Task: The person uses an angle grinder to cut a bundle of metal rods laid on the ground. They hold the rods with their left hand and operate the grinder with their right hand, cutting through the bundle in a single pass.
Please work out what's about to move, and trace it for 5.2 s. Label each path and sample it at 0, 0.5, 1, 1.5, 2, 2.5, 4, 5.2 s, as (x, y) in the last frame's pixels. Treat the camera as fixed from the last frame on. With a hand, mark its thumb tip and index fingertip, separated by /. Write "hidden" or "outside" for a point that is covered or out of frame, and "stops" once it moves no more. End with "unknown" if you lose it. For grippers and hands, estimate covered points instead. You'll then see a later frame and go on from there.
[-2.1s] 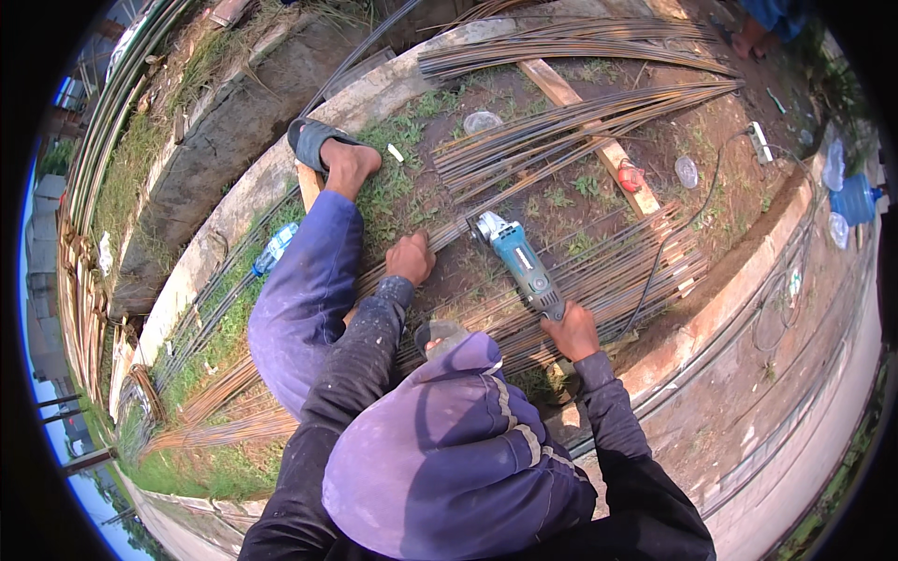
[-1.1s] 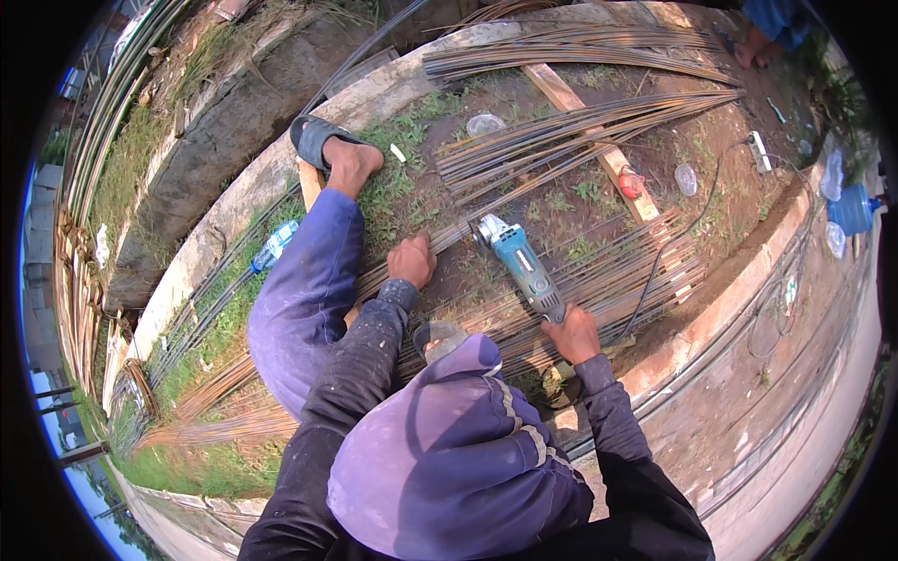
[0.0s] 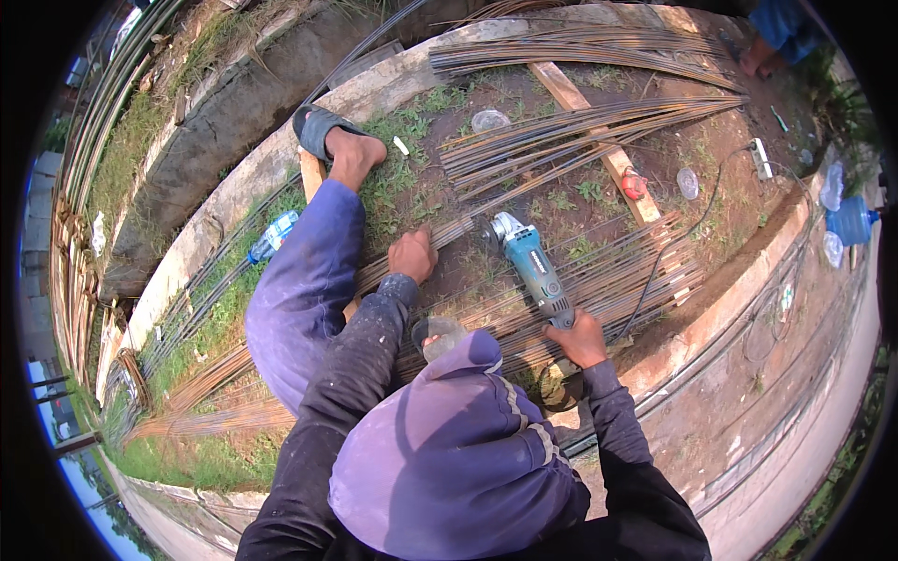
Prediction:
blue angle grinder: (532, 264) (526, 248) (520, 243) stops
right hand: (548, 327)/(566, 325) (544, 312)/(561, 307) (540, 307)/(558, 302) stops

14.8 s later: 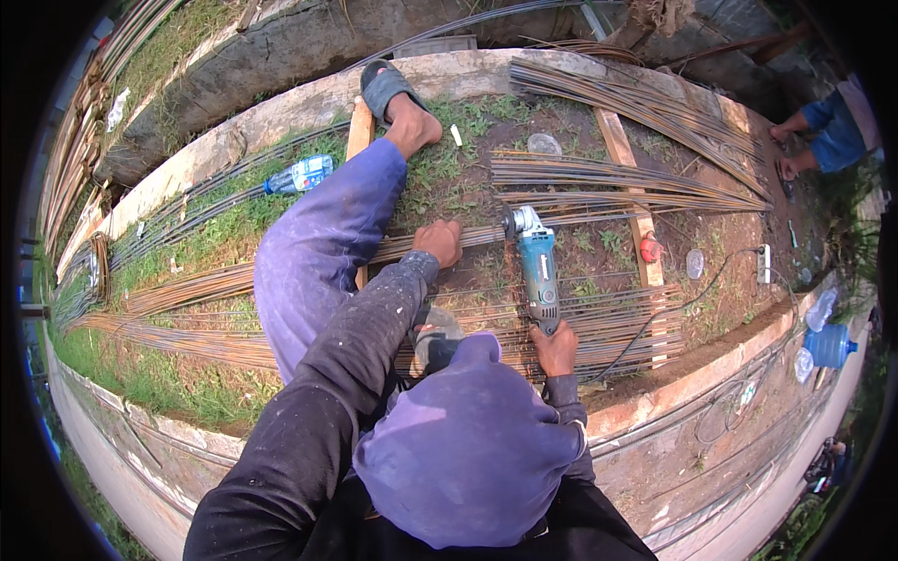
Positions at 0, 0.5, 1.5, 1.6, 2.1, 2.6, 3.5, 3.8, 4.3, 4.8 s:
blue angle grinder: (537, 264) (544, 275) (530, 291) (531, 290) (530, 287) (532, 282) (534, 275) stops
right hand: (534, 329)/(552, 329) (528, 337)/(540, 337) (536, 355)/(550, 353) stops

